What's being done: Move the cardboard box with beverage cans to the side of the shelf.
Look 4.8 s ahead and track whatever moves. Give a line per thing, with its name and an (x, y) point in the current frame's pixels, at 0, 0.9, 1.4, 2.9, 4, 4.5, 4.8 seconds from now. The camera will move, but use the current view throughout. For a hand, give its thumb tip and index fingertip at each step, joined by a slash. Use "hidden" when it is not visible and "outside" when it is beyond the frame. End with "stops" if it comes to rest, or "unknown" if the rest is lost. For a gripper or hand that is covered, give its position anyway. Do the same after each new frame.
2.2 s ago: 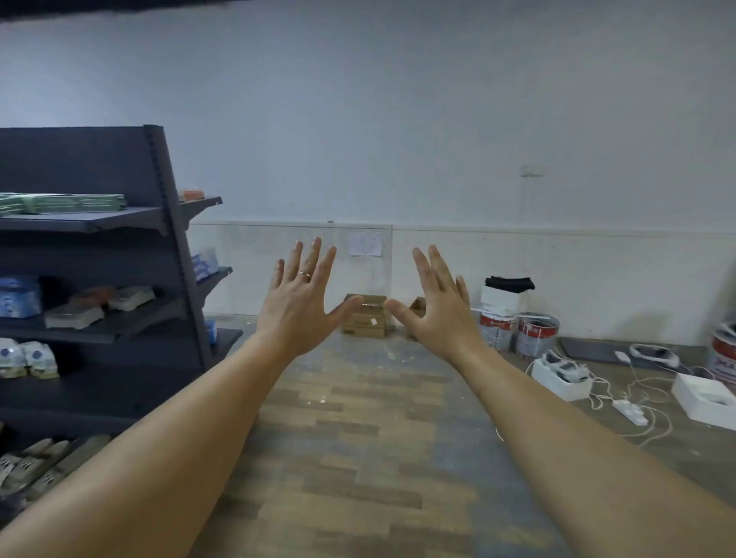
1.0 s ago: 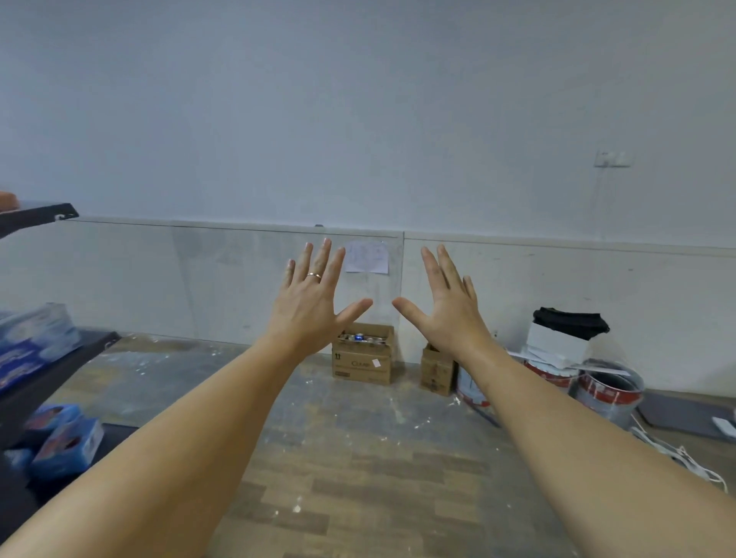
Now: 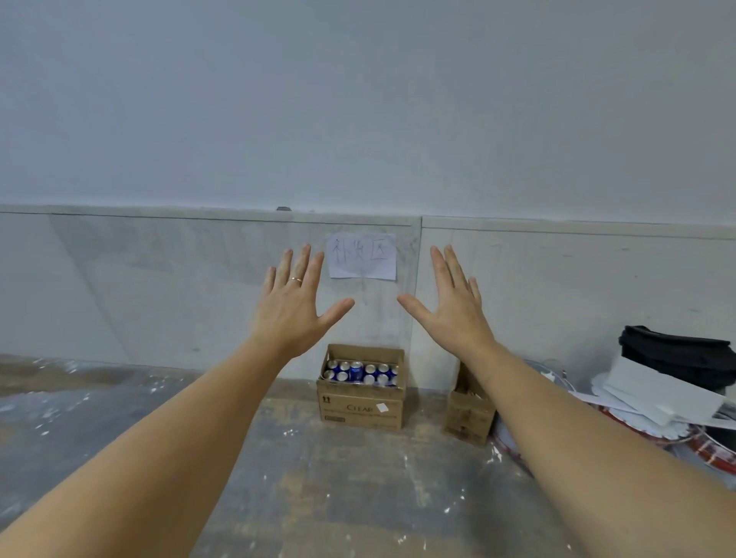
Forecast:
blue Pepsi can: hidden (366, 364) (366, 364) (368, 373) (364, 376) stops
blue Pepsi can: hidden (365, 376) (365, 376) (367, 389) (364, 393) stops
blue Pepsi can: hidden (367, 351) (367, 351) (369, 366) (365, 368) stops
left hand: (351, 296)/(317, 246) (338, 241)/(324, 224) (353, 290)/(341, 279) (326, 367)/(321, 365) (321, 374)/(323, 373) (317, 376)/(313, 381) (315, 378)/(314, 378)
right hand: (402, 292)/(435, 246) (368, 240)/(390, 225) (375, 290)/(393, 281) (392, 373)/(400, 373) (396, 376)/(393, 376) (390, 377)/(391, 381) (392, 380)/(392, 382)

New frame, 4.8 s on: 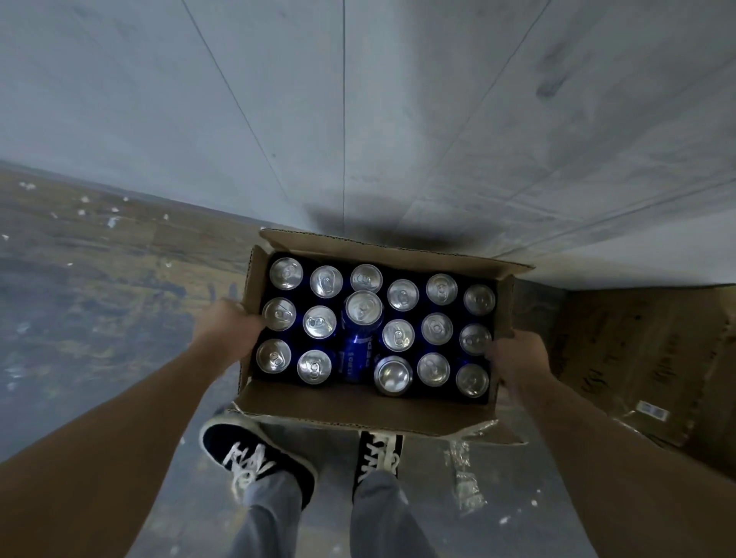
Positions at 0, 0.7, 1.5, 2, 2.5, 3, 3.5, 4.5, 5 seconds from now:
open cardboard box of cans: (375, 335) (102, 351) outside outside outside hidden hidden hidden hidden
blue Pepsi can: (363, 314) (136, 325) outside outside outside outside outside hidden hidden
blue Pepsi can: (398, 335) (179, 341) outside outside outside outside outside hidden hidden
blue Pepsi can: (393, 375) (208, 394) outside outside outside outside outside outside hidden
blue Pepsi can: (403, 295) (174, 286) outside outside outside outside outside hidden hidden
left hand: (255, 323)/(250, 335) outside outside outside outside outside unknown
right hand: (490, 355)/(487, 355) (305, 313)/(298, 306) outside outside outside outside outside unknown

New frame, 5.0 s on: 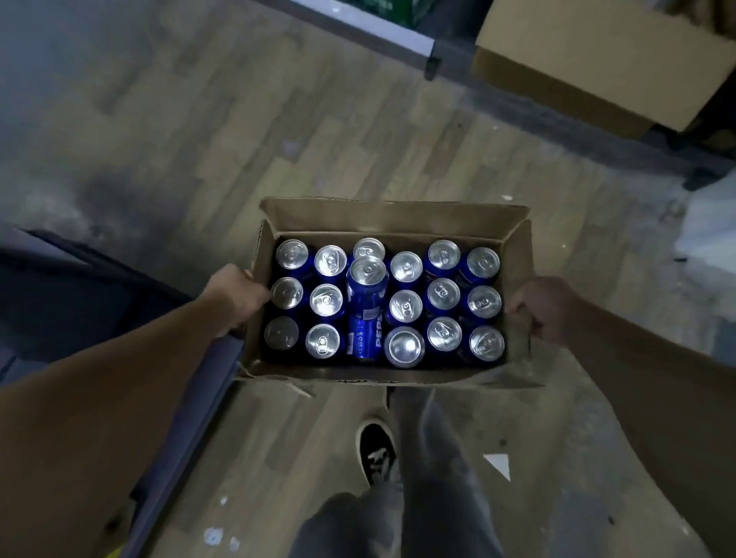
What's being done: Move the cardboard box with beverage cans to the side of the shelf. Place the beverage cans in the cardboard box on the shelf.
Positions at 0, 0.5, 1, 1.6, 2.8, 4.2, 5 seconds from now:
open cardboard box of cans: (390, 293) (313, 143) (213, 58) (81, 1) outside outside outside
blue Pepsi can: (367, 282) (270, 80) outside outside outside outside outside
blue Pepsi can: (405, 306) (306, 95) outside outside outside outside outside
blue Pepsi can: (404, 346) (310, 117) outside outside outside outside outside
blue Pepsi can: (406, 267) (301, 66) outside outside outside outside outside
left hand: (265, 297)/(258, 304) (188, 110)/(182, 119) (62, 2)/(60, 5) outside outside outside outside
right hand: (505, 302)/(505, 298) (380, 70)/(376, 54) outside outside outside outside outside

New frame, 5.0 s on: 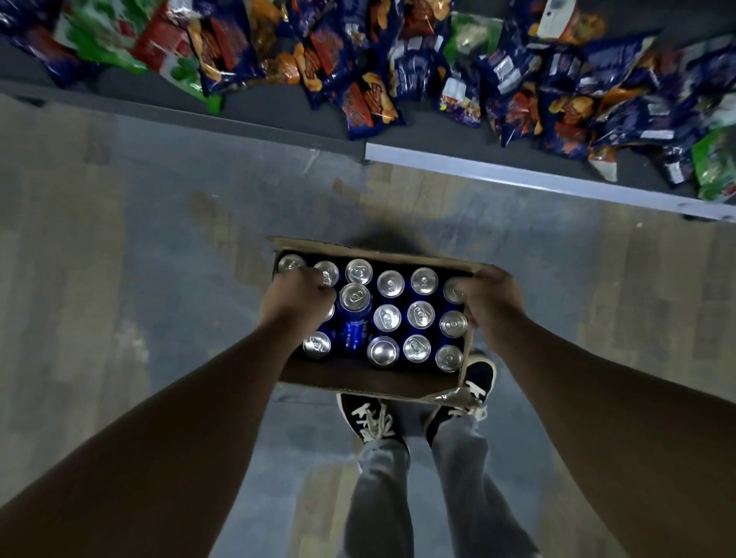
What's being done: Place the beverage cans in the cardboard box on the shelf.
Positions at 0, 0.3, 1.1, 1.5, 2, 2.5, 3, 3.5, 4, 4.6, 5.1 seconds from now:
blue Pepsi can: (354, 303) (354, 303) (350, 299) (379, 246) hidden hidden hidden outside outside stops
left hand: (317, 291)/(313, 303) (314, 307)/(307, 318) (318, 350)/(309, 342) (329, 292)/(320, 284) outside unknown
right hand: (460, 287)/(462, 289) (417, 292)/(421, 286) (346, 315)/(354, 275) (371, 245)/(388, 211) unknown

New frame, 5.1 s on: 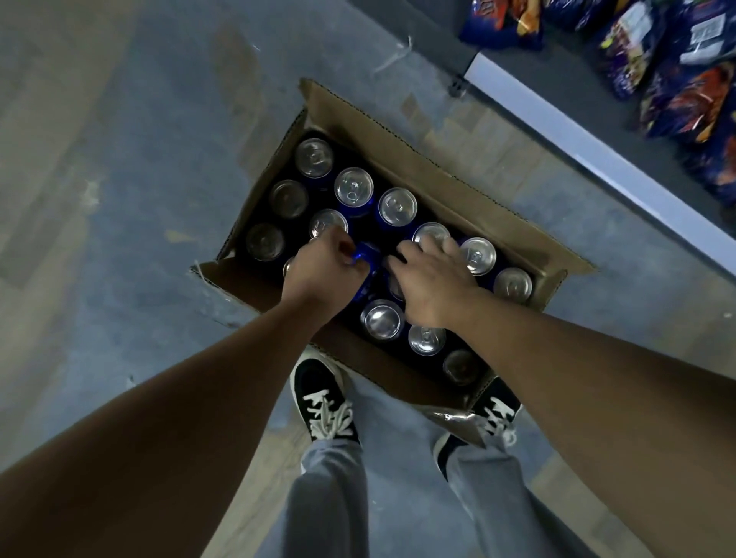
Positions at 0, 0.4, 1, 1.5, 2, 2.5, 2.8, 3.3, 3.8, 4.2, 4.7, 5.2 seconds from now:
blue Pepsi can: (400, 284) (400, 282) outside hidden hidden hidden hidden hidden hidden hidden hidden hidden
blue Pepsi can: (382, 320) (382, 320) (382, 320) (382, 320) (382, 320) (382, 320) (382, 320) (382, 320) (382, 320) (382, 320) (379, 321) (395, 238)
left hand: (362, 261)/(354, 250) (357, 246)/(348, 235) outside unknown

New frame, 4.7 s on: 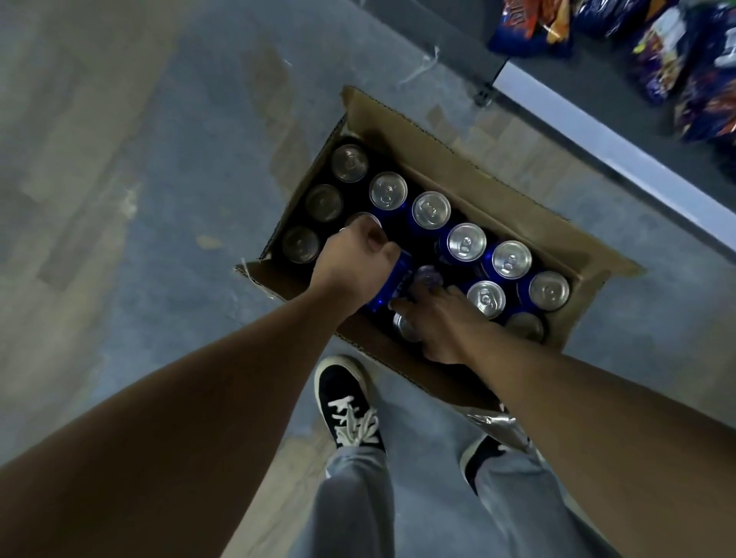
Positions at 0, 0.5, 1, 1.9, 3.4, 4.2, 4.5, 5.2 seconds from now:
blue Pepsi can: (411, 323) (443, 233) hidden hidden hidden hidden hidden hidden
blue Pepsi can: (466, 243) (466, 243) (466, 243) (466, 243) (466, 243) (466, 243) (462, 242) (474, 227)
left hand: (393, 242)/(385, 246) (436, 116)/(421, 120) unknown
right hand: (420, 340)/(389, 296) (464, 272)/(464, 196) unknown

